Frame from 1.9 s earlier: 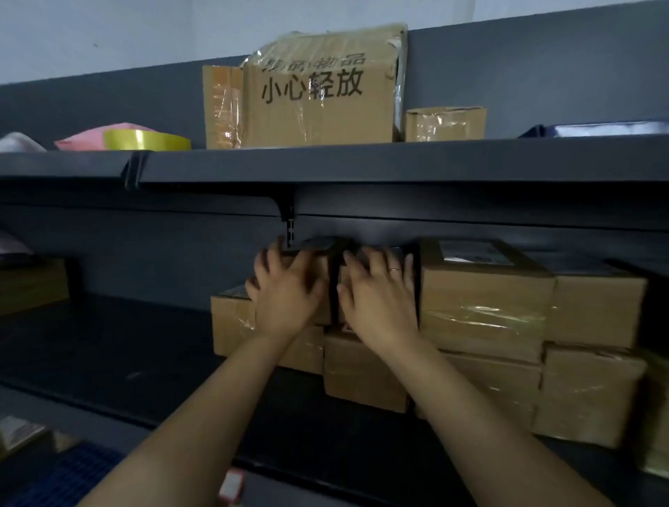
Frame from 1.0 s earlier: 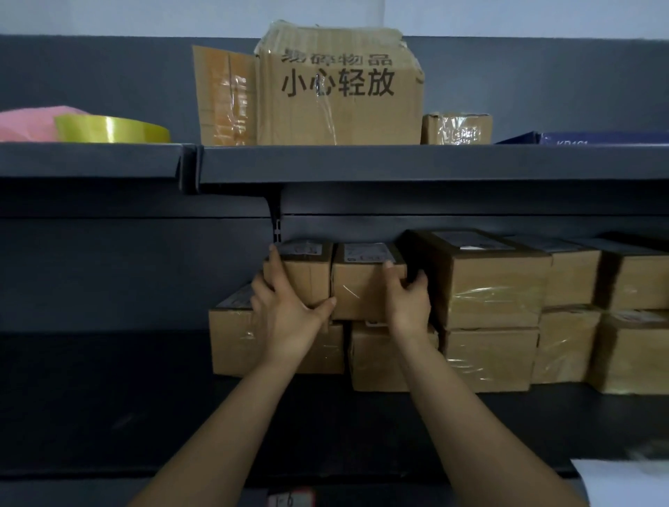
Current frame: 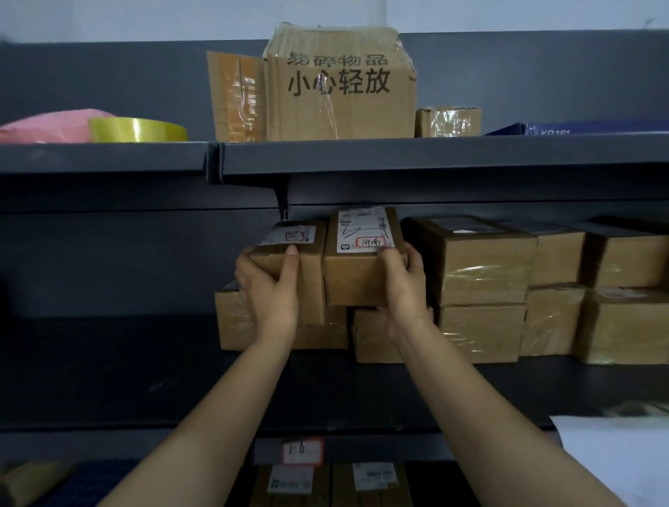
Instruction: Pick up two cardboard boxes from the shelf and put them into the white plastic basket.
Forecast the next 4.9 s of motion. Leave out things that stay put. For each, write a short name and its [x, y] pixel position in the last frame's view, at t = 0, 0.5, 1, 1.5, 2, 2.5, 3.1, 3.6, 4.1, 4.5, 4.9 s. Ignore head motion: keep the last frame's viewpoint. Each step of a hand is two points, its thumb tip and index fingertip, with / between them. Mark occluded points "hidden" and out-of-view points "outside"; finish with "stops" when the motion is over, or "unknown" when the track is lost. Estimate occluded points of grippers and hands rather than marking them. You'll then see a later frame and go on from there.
small cardboard box with square label: [293, 270] [307, 314] [578, 377] outside outside outside outside outside outside outside outside
cardboard box with long scribbled label: [363, 256] [398, 286] outside outside hidden hidden outside outside outside outside outside
left hand: [290, 244]/[256, 243] [283, 294]/[265, 292] [634, 395]/[587, 366] outside unknown
right hand: [377, 245]/[399, 240] [434, 297]/[454, 275] outside unknown

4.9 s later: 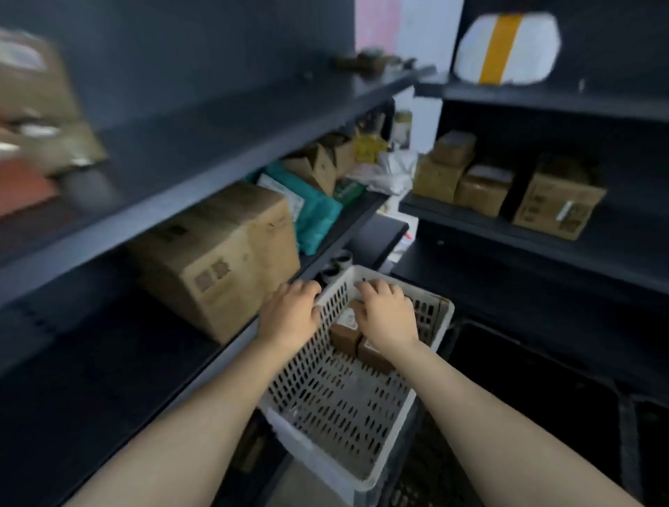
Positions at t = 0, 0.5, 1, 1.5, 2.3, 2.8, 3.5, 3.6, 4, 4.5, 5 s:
right hand: [357, 301]/[358, 279] outside unknown

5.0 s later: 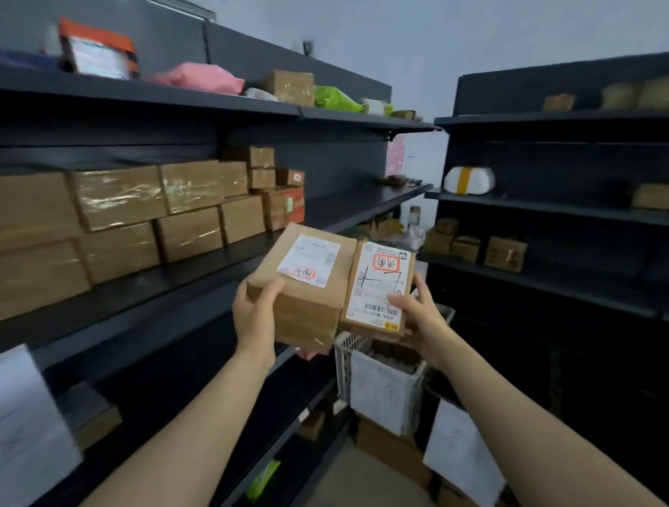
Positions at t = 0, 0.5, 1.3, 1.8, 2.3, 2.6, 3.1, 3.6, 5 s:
large cardboard box with white label: [305, 284] [420, 286] [400, 283] [393, 297] [403, 296] [402, 304] [402, 310] [405, 323] [390, 358]
narrow cardboard box with long label: [379, 289] [475, 297] [451, 312] [426, 309] [425, 327] [431, 335] [433, 346] stops
left hand: [278, 280]/[268, 270] [409, 271]/[402, 269] [394, 272]/[389, 273] [392, 284]/[384, 288] [405, 293]/[397, 288] [404, 307]/[398, 303] [403, 314]/[398, 308] [400, 309]/[394, 310] [380, 343]/[379, 333]
right hand: [383, 300]/[406, 273] [480, 306]/[502, 277] [459, 297]/[479, 308] [427, 296]/[443, 311] [411, 320]/[416, 341] [419, 327]/[424, 348] [424, 348]/[425, 354] [419, 319]/[410, 333] [406, 354]/[412, 360]

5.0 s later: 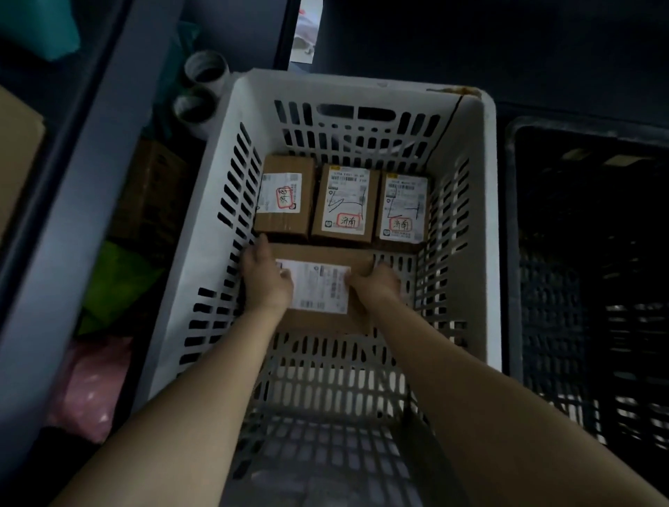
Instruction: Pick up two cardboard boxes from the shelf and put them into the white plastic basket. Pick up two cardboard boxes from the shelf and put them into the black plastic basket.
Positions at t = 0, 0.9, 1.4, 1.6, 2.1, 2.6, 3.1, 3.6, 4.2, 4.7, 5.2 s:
left hand: [281, 269]/[264, 232] [300, 273]/[294, 254] unknown
right hand: [354, 271]/[368, 270] [359, 274]/[356, 240] unknown

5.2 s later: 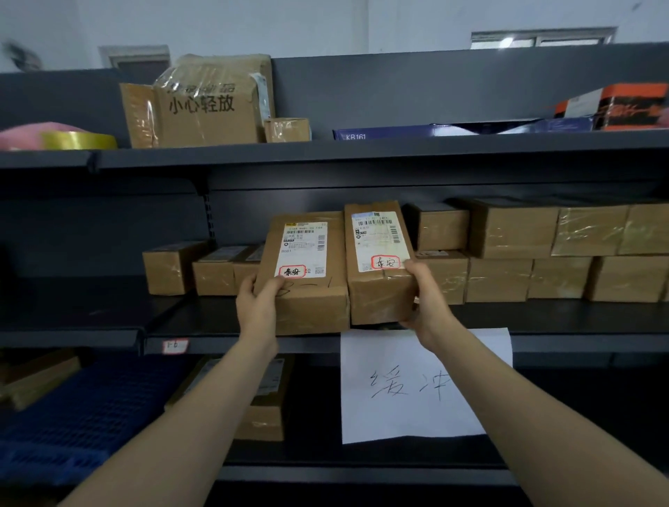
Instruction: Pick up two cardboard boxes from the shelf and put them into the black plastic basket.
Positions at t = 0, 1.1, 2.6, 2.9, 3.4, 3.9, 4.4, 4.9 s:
wide cardboard box with yellow-marked label: [303, 272] outside outside outside outside outside outside outside
narrow cardboard box with blue-marked label: [378, 262] outside hidden outside hidden hidden hidden hidden
left hand: [281, 273]/[262, 266] outside outside outside outside outside outside outside

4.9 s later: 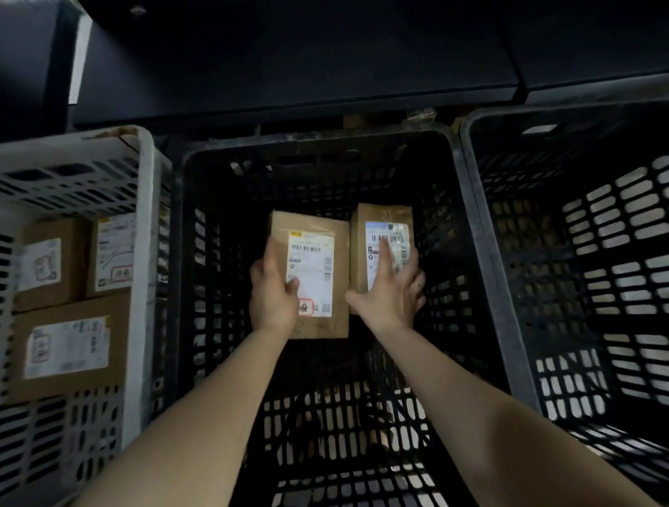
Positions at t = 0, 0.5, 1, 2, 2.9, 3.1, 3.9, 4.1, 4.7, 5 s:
wide cardboard box with yellow-marked label: [309, 275] [287, 265] [292, 261] [277, 264] stops
narrow cardboard box with blue-marked label: [384, 256] [368, 244] [363, 236] [355, 245] [354, 249] [353, 250] [353, 253] [356, 249] [367, 239] [383, 274]
left hand: [289, 275]/[262, 231] [316, 331]/[324, 258] [324, 318]/[305, 257] [329, 295]/[319, 251] [330, 322]/[333, 251] [334, 318]/[334, 251] [326, 320]/[333, 248] [347, 314]/[328, 247] [304, 242]/[297, 210] [314, 249]/[316, 208]
right hand: [348, 291]/[384, 238] [335, 285]/[368, 228] [339, 290]/[365, 230] [340, 288]/[378, 237] [353, 278]/[362, 243] [353, 276]/[396, 244] [374, 254]/[385, 259] [373, 258]/[384, 252] [332, 277]/[415, 259] [331, 290]/[400, 319]

